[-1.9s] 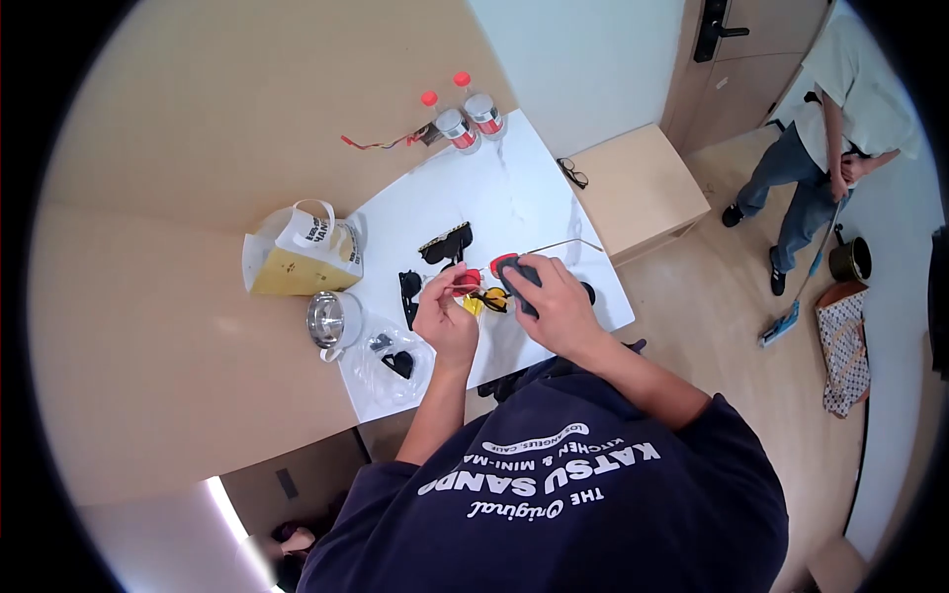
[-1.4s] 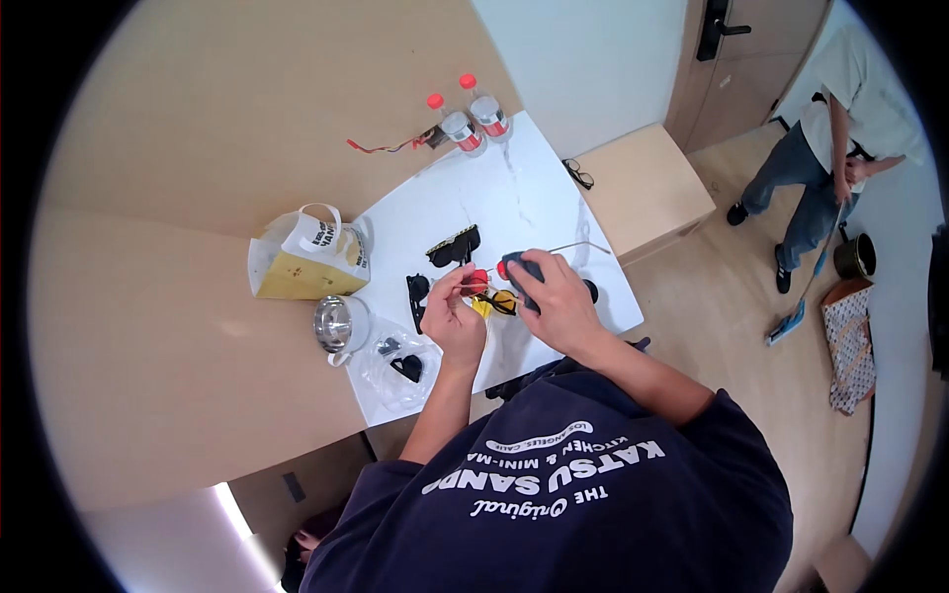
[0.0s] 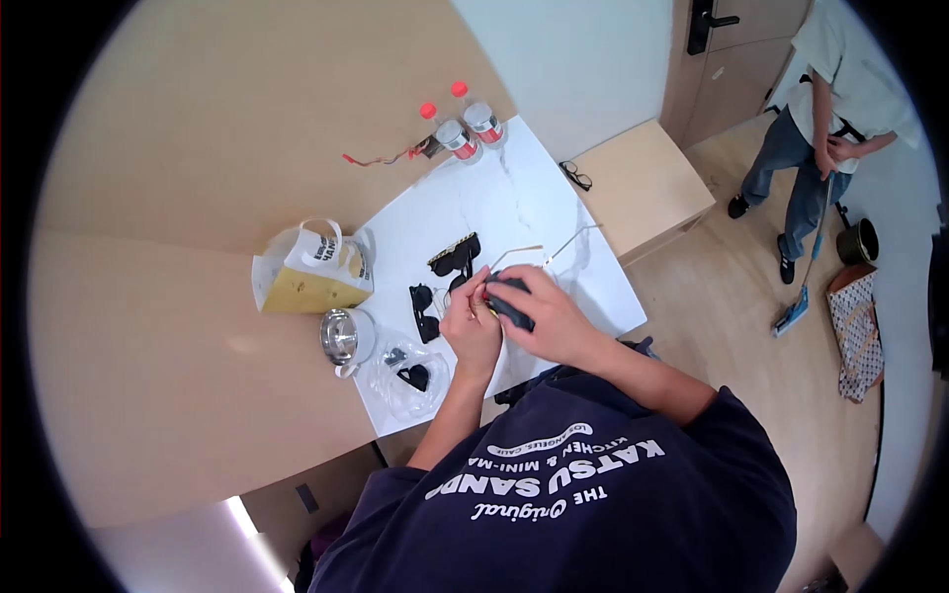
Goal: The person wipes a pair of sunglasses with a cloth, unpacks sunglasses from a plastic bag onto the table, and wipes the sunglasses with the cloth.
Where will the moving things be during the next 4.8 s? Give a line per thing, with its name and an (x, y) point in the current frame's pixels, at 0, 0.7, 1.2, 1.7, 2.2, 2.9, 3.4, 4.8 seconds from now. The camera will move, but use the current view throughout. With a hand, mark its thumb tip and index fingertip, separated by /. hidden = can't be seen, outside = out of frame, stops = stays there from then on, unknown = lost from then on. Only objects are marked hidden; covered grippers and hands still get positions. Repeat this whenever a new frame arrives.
red-lens sunglasses: (519, 273) hidden hidden (474, 254) (515, 256) (516, 251) (530, 259) (504, 243)
dark grey cleaning cloth: (509, 301) (518, 311) (521, 305) (539, 290) (553, 248) (534, 260) (564, 241) (495, 292)
left hand: (477, 284)/(481, 272) (488, 282)/(491, 280) (494, 283)/(496, 282) (430, 278)/(441, 276) (475, 284)/(482, 277) (478, 288)/(487, 283) (493, 294)/(504, 289) (475, 286)/(488, 282)
right hand: (509, 320)/(495, 291) (514, 324)/(503, 297) (519, 317)/(512, 287) (541, 301)/(537, 266) (552, 277)/(543, 239) (545, 281)/(528, 244) (568, 263)/(556, 229) (515, 313)/(491, 290)

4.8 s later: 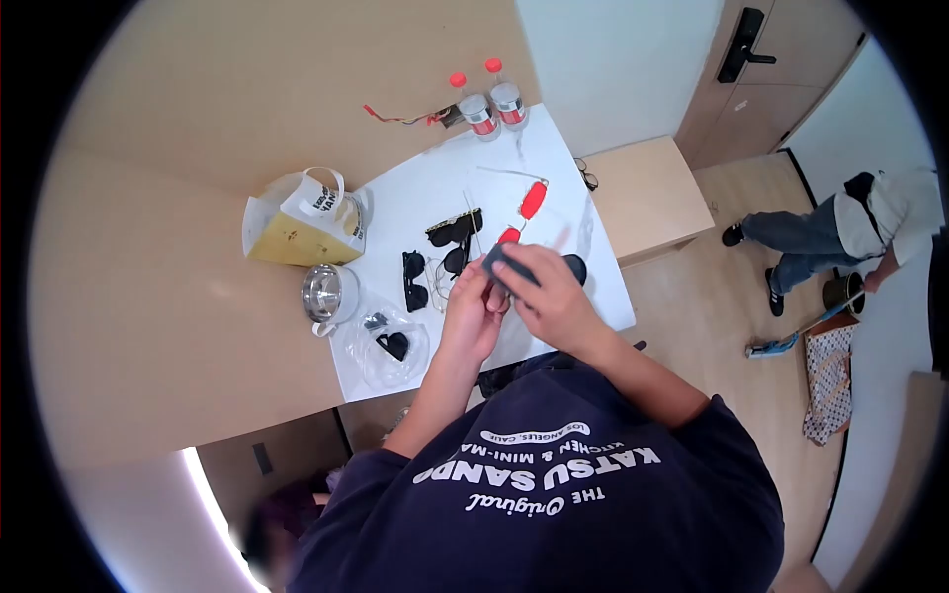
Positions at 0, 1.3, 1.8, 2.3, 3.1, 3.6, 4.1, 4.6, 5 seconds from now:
red-lens sunglasses: (520, 222) (549, 237) (541, 239) (529, 229) (552, 262) (566, 261) (529, 281) (421, 348) (402, 365)
dark grey cleaning cloth: (509, 268) (558, 238) (539, 245) (547, 267) (564, 286) stops
left hand: (483, 260)/(497, 258) (498, 268)/(512, 269) (495, 262)/(505, 266) (484, 258)/(496, 252) (491, 259)/(490, 260) (505, 267)/(508, 261) (500, 285)/(504, 278) (419, 372)/(419, 371) (401, 385)/(407, 387)
right hand: (521, 293)/(504, 267) (562, 262)/(553, 230) (548, 270)/(536, 243) (550, 287)/(545, 259) (604, 241)/(578, 244) (611, 249)/(598, 252) (584, 265)/(587, 261) (534, 308)/(535, 294) (533, 323)/(534, 304)

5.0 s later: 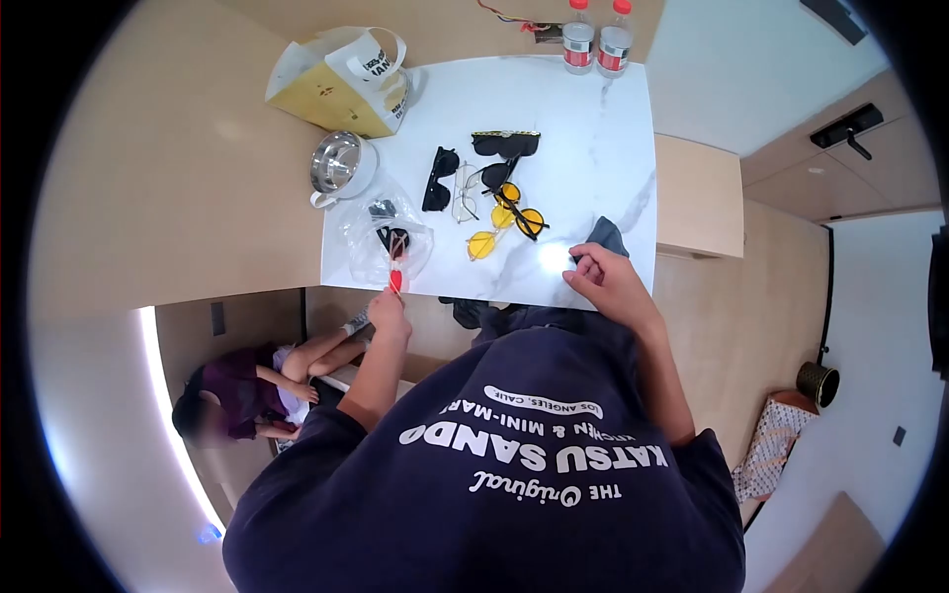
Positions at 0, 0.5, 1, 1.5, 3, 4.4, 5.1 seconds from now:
red-lens sunglasses: (397, 265) (407, 241) (400, 213) (408, 216) stops
wire-framed yellow-lens sunglasses: (492, 231) (492, 231) (492, 231) (519, 245) (539, 292) (561, 262) (567, 282)
left hand: (386, 286)/(392, 289) (398, 240)/(402, 238) (443, 233)/(434, 225) (502, 246)/(493, 246) (540, 282)/(542, 290) (521, 220)/(524, 225) (528, 231)/(525, 229)
right hand: (568, 277)/(573, 257) (579, 281)/(585, 264) (589, 278)/(596, 265) (588, 283)/(595, 274) (581, 294)/(585, 288) (619, 266)/(623, 272) (674, 250)/(664, 242)

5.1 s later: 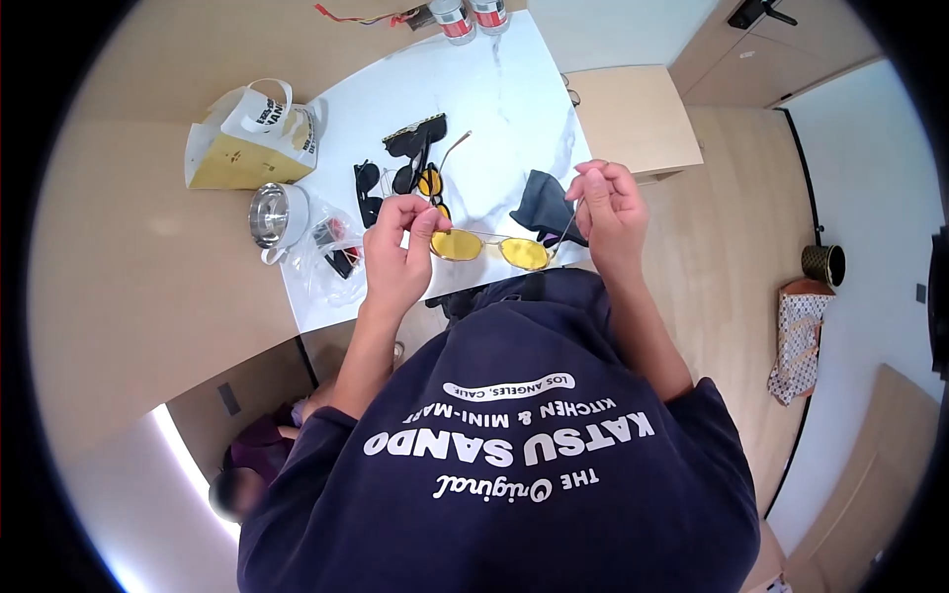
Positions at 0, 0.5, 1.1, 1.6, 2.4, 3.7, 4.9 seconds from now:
dark grey cleaning cloth: (546, 206) (546, 206) (546, 206) (546, 206) (546, 206) (500, 202) (481, 231)
wire-framed yellow-lens sunglasses: (491, 248) (483, 242) (481, 227) (465, 227) (471, 233) (444, 211) (448, 225)
left hand: (431, 212)/(428, 212) (452, 238)/(451, 238) (444, 238)/(450, 235) (403, 203)/(401, 195) (413, 195)/(417, 196) (393, 193)/(398, 184) (402, 193)/(411, 189)
right hand: (589, 173)/(577, 169) (623, 178)/(587, 172) (643, 197)/(598, 173) (623, 230)/(584, 215) (611, 189)/(572, 203) (511, 231)/(504, 197) (491, 241)/(487, 227)

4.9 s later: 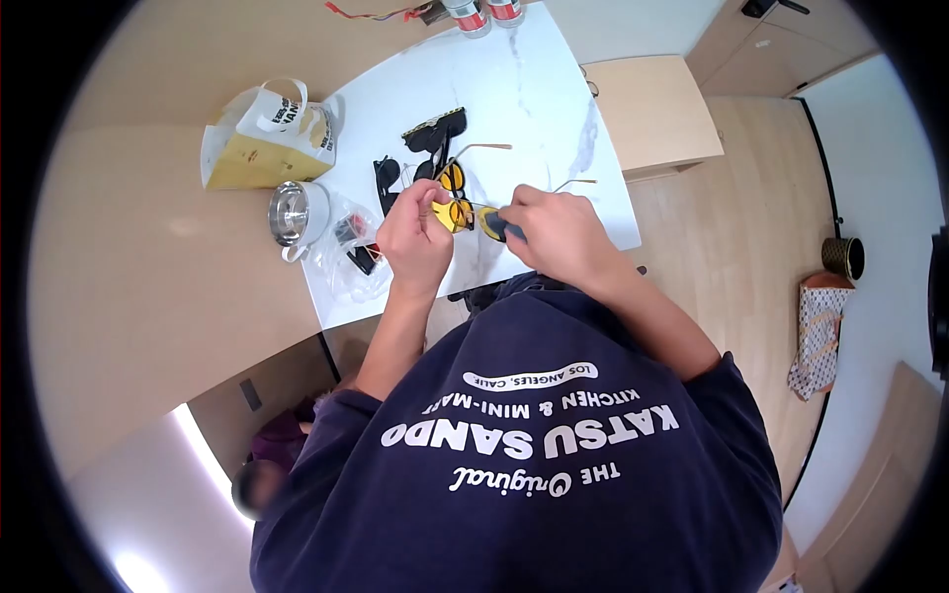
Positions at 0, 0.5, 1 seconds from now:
dark grey cleaning cloth: (506, 225) (502, 222) (486, 235)
wire-framed yellow-lens sunglasses: (473, 219) (479, 224) (495, 232)
left hand: (425, 188)/(434, 184) (434, 196)/(441, 192) (445, 197)/(451, 189)
right hand: (516, 235)/(512, 221) (514, 235)/(521, 228) (495, 255)/(482, 229)

